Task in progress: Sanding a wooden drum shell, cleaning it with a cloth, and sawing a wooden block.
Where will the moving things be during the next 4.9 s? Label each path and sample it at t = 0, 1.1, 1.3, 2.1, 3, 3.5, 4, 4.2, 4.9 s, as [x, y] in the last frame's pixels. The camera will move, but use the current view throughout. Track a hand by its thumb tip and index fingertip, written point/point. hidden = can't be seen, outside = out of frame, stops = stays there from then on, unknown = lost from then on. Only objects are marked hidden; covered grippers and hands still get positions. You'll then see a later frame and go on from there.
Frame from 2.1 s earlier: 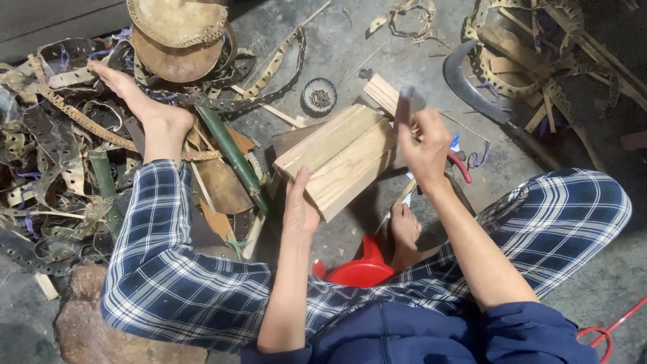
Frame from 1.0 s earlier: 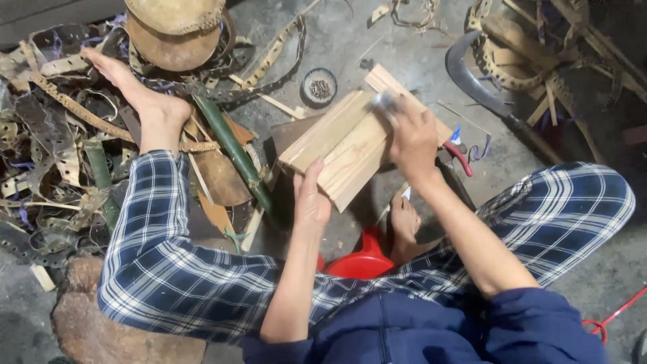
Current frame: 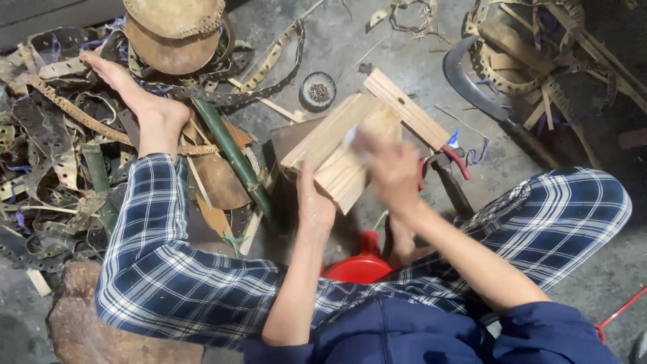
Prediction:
wooden stave drum shell: [342, 152] [345, 154] [352, 143] [355, 160] [343, 157] [354, 150] [347, 156] [347, 160] [345, 162]
white-backed sandpaper sheet: [356, 140] [340, 137] [324, 173] [341, 146] [357, 143] [329, 173] [358, 146] [357, 142] [356, 139]
left hand: [313, 147]/[313, 144] [361, 179]/[335, 149] [359, 181]/[340, 159] [355, 179]/[338, 147] [334, 182]/[321, 151] [337, 188]/[327, 162] [337, 182]/[321, 145] [339, 185]/[323, 150] [339, 185]/[324, 151]
right hand: [369, 153]/[365, 163] [356, 149]/[342, 147] [336, 179]/[321, 176] [348, 168]/[336, 152] [365, 140]/[355, 139] [339, 192]/[327, 168] [363, 157]/[345, 139] [363, 154]/[351, 138] [358, 175]/[352, 140]

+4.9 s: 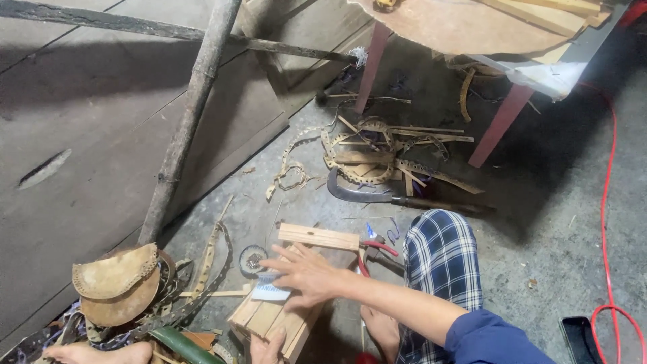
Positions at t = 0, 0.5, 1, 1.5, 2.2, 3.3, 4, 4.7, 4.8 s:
wooden stave drum shell: [283, 305] [287, 291] [284, 301] [289, 285] [281, 299] [261, 301] [268, 291] [242, 320] [233, 326]
white-backed sandpaper sheet: [271, 286] [263, 304] [285, 272] [262, 308] [283, 266] [269, 273] [252, 327] [361, 212] [352, 223]
left hand: [284, 328]/[264, 307] [288, 320]/[267, 300] [291, 320]/[264, 298] [301, 319]/[284, 301] [293, 313]/[266, 295] [238, 320]/[258, 309] [242, 321]/[262, 304] [211, 345]/[224, 343] [203, 350]/[214, 346]
right hand: [285, 312]/[271, 288] [274, 315]/[257, 323] [306, 276]/[277, 288] [284, 316]/[268, 317] [303, 277]/[285, 280] [288, 287]/[269, 290] [273, 348]/[256, 349] [364, 211]/[354, 199] [349, 212]/[350, 192]

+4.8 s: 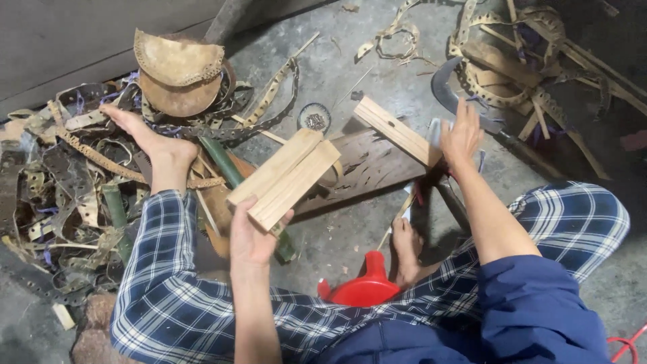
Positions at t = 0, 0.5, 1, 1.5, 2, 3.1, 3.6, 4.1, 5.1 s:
wooden stave drum shell: [286, 180] [251, 173] [294, 81] [368, 42] [384, 40] [362, 50] [360, 53] [349, 78] [360, 97]
light wooden slat with a knot: [397, 131] [394, 121] [507, 45] [489, 44] [445, 48] [416, 60] [413, 65] [407, 91] [393, 107]
left hand: [255, 190]/[260, 186] [243, 182]/[241, 165] [301, 84]/[304, 79] [355, 50]/[347, 45] [367, 89]/[369, 73] [349, 122]/[338, 94] [347, 120]/[333, 92] [326, 149]/[326, 117] [335, 141]/[341, 125]
right hand: [444, 122]/[462, 99] [398, 143]/[416, 123] [499, 88]/[502, 71] [484, 67]/[470, 69] [427, 80]/[428, 68] [401, 93]/[399, 77] [398, 97]/[397, 79] [375, 132]/[384, 95] [365, 137]/[367, 118]

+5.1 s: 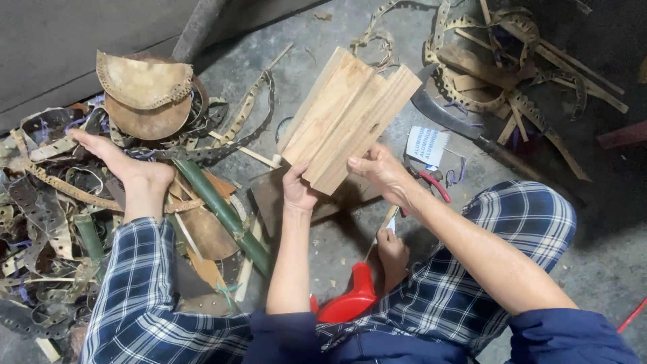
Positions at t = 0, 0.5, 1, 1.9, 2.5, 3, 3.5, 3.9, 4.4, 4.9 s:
wooden stave drum shell: [334, 113] [334, 138] [332, 137] [329, 140] [328, 141] [331, 145] [328, 142] [331, 133] [343, 94] [332, 50]
light wooden slat with a knot: [364, 129] [364, 159] [367, 151] [372, 143] [375, 142] [377, 146] [355, 163] [361, 153] [426, 137] [549, 124]
left hand: [311, 161]/[317, 142] [313, 180]/[314, 160] [369, 156]/[364, 135] [373, 137]/[366, 132] [380, 134]/[367, 134] [372, 132]/[367, 134] [283, 172]/[245, 167] [289, 164]/[303, 157] [318, 111]/[306, 99] [348, 85]/[347, 72]
right hand: [338, 160]/[340, 138] [342, 185]/[345, 169] [339, 190]/[342, 176] [370, 193]/[371, 179] [375, 199]/[376, 184] [328, 195]/[331, 176] [328, 193]/[330, 177] [338, 180]/[341, 165] [405, 143]/[407, 134] [522, 136]/[529, 118]

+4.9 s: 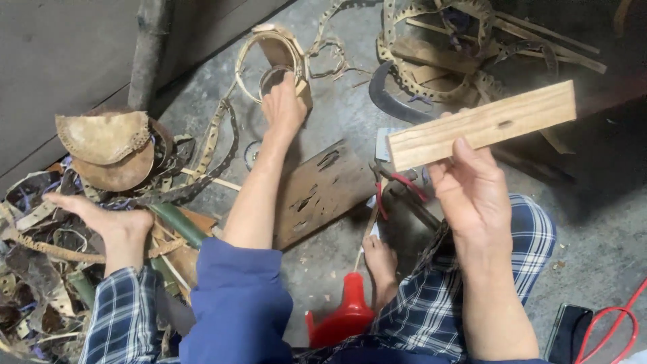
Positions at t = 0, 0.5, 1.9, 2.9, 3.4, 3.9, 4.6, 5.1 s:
wooden stave drum shell: [275, 71] [284, 81] stops
light wooden slat with a knot: [482, 125] [484, 129] [419, 155] [312, 230] [324, 230] [333, 228] [250, 243] [257, 245]
dark weathered wooden block: [318, 192] [318, 192] [306, 230] [269, 212] [265, 212] [244, 226] [271, 262] [287, 263]
left hand: [299, 102]/[295, 90] [305, 100]/[288, 72] [236, 182]/[266, 203] [211, 191]/[245, 189] [196, 194]/[224, 176] [325, 275]/[290, 219] [251, 269]/[223, 234] [258, 275]/[236, 235]
right hand: [456, 143]/[465, 120] [463, 146]/[465, 122] [395, 179]/[408, 138] [282, 254]/[289, 239] [287, 269]/[289, 249] [297, 266]/[298, 256] [284, 273]/[295, 222] [301, 272]/[308, 220]

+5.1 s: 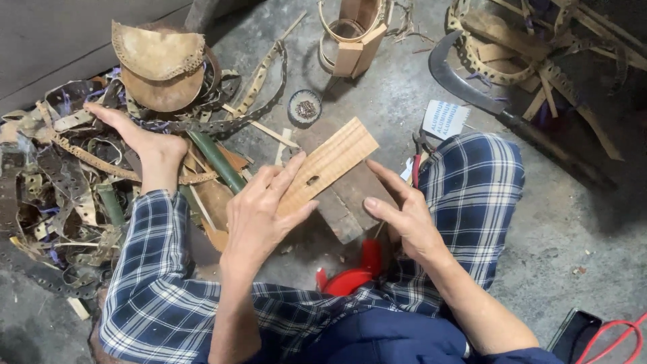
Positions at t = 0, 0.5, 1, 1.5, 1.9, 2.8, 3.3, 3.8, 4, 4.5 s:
light wooden slat with a knot: [318, 170] [320, 172] [321, 173] [317, 176] [319, 179] [309, 175] [314, 176] [309, 176] [305, 177] [303, 183]
dark-handled hammer: [461, 203] [461, 203] [459, 202] [458, 203] [488, 189] hidden hidden hidden hidden [497, 258]
left hand: [314, 200]/[301, 156] [314, 198]/[297, 155] [314, 202]/[299, 156] [312, 203]/[296, 157] [315, 204]/[298, 160] [324, 194]/[290, 150] [336, 187]/[313, 142] [339, 178]/[302, 140] [334, 178]/[301, 138] [332, 188]/[308, 148]
right hand: [360, 204]/[369, 159] [475, 276]/[483, 268] [465, 228]/[483, 219] [466, 221]/[474, 221] [488, 212]/[501, 211] [459, 98]/[461, 98] [519, 90]/[515, 89] unknown

